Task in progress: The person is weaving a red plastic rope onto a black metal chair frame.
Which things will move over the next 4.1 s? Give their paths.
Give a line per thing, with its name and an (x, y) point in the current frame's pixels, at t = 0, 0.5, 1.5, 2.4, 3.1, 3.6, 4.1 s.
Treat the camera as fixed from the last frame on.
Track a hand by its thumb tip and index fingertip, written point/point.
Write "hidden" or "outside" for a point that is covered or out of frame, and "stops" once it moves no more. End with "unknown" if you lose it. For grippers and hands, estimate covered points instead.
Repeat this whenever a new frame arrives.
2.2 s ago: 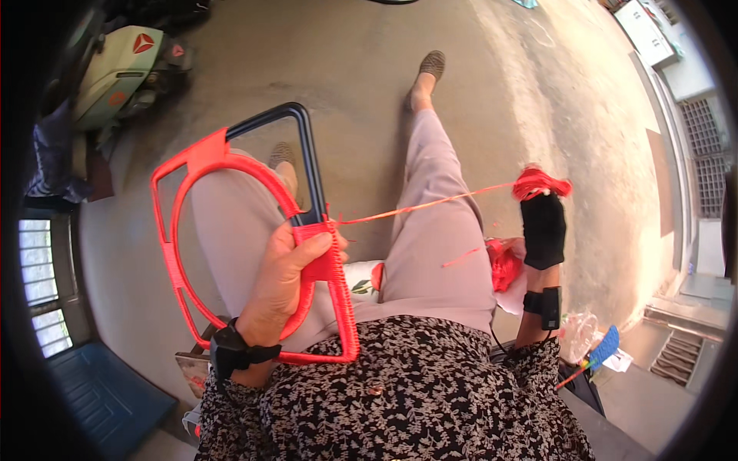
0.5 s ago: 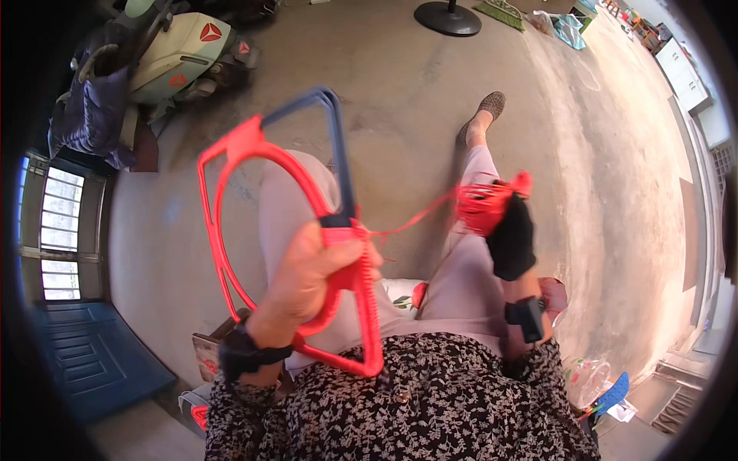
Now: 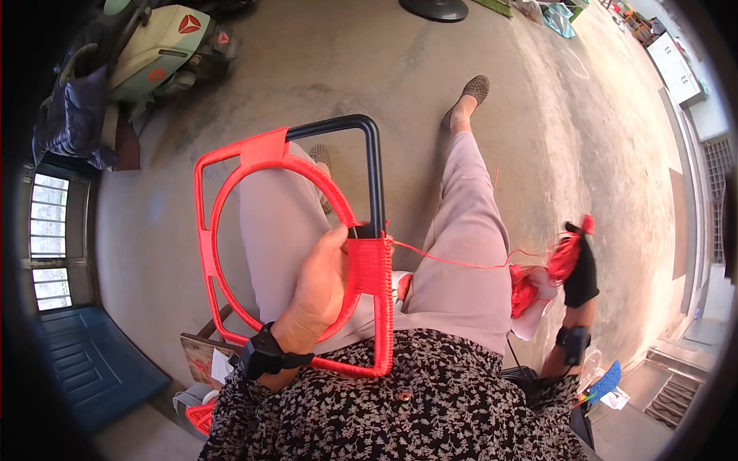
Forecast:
bundle of red plastic rope: (568, 252) (336, 245) (558, 239) (484, 240) (497, 185) (351, 211) (315, 216)
left hand: (352, 233)/(372, 228) (333, 245)/(336, 229) (347, 236)/(358, 231) (349, 234)/(361, 232) (353, 239)/(361, 215) (342, 237)/(347, 223) (339, 225)/(350, 216)
right hand: (581, 240)/(566, 237) (389, 233)/(398, 193) (564, 222)/(561, 220) (515, 195)/(505, 212) (487, 194)/(496, 181) (409, 224)/(407, 216) (406, 224)/(402, 210)

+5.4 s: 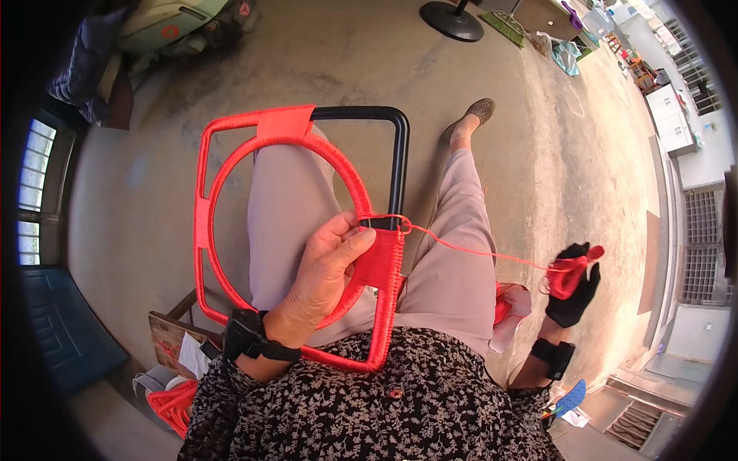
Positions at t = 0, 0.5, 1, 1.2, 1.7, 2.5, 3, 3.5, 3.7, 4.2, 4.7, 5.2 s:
black metal chair frame wrapped in red rope: (295, 233) (300, 231) (300, 230) (300, 231) (301, 227) (308, 228) (314, 229) (313, 230) (312, 229) (305, 228) stops
bundle of red plastic rope: (571, 272) (440, 237) (437, 246) (444, 238) (446, 254) (423, 224) (428, 222) (425, 228) (434, 223) (459, 259) (445, 245) (443, 256)
left hand: (370, 231)/(382, 218) (373, 234)/(385, 224) (380, 235)/(396, 230) (383, 240)/(396, 228) (377, 229)/(391, 227) (369, 221)/(375, 214) (372, 224)/(378, 218) (373, 228)/(385, 223) (376, 227)/(383, 222) (377, 220)/(384, 222) (382, 224)/(393, 223) (381, 223)/(394, 223)
right hand: (596, 263)/(583, 247) (414, 235)/(412, 226) (417, 236)/(410, 233) (415, 244)/(416, 233) (424, 261)/(425, 244) (391, 235)/(387, 218) (390, 233)/(392, 217) (393, 234)/(391, 214) (401, 227)/(398, 221) (431, 259)/(421, 256) (413, 250)/(413, 235) (411, 257)/(416, 231)

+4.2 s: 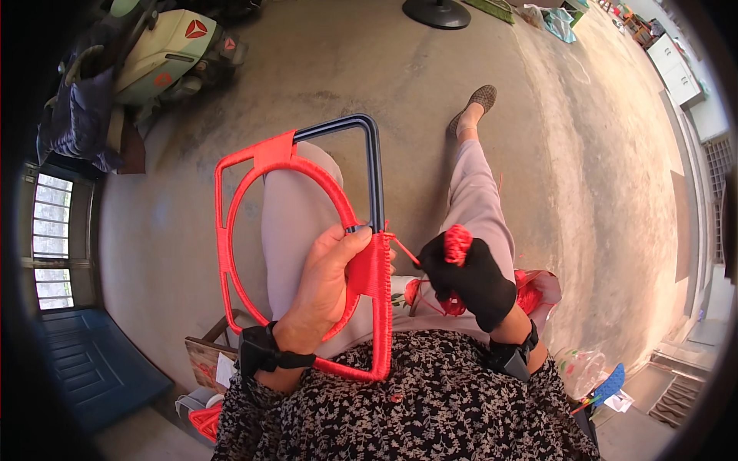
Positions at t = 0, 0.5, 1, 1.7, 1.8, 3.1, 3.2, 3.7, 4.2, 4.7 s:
bundle of red plastic rope: (457, 256) (441, 244) (438, 256) (468, 266) (463, 264) (468, 279) (489, 261) (573, 274) (350, 250) (445, 241)
left hand: (364, 230)/(373, 230) (371, 233)/(383, 230) (368, 232)/(384, 230) (386, 240)/(397, 241) (386, 240)/(398, 242) (399, 249)/(399, 244) (394, 244)/(394, 243) (373, 227)/(389, 231) (369, 250)/(373, 239) (348, 248)/(332, 225)
right hand: (426, 260)/(419, 258) (407, 254)/(408, 238) (408, 261)/(409, 235) (437, 249)/(434, 245) (449, 232)/(438, 237) (479, 239)/(469, 257) (509, 220)/(489, 231) (598, 250)/(583, 242) (393, 252)/(402, 204) (439, 247)/(443, 224)

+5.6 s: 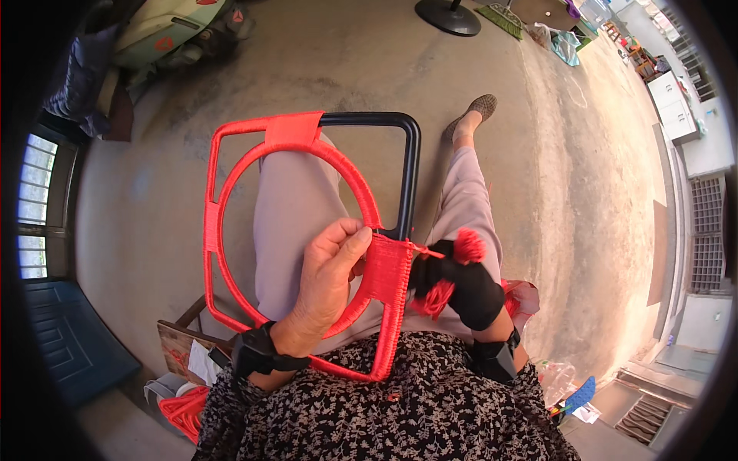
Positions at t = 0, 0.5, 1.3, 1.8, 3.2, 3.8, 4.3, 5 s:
black metal chair frame wrapped in red rope: (307, 240) (306, 239) (305, 238) (304, 238) (241, 264) (254, 270) (221, 270) (265, 240)
bundle of red plastic rope: (453, 270) (471, 262) (465, 252) (463, 246) (408, 240) (310, 301) (258, 383) (441, 247)
left hand: (364, 230)/(374, 231) (371, 230)/(393, 232) (386, 242)/(400, 229) (388, 243)/(407, 242) (209, 266)/(282, 233) (230, 269)/(286, 244) (181, 301)/(243, 266) (319, 199)/(334, 205)
right hand: (441, 262)/(420, 255) (504, 218)/(489, 240) (482, 211)/(479, 234) (472, 208)/(470, 230) (376, 247)/(362, 241) (294, 319)/(269, 272) (264, 340)/(224, 334) (474, 192)/(435, 219)

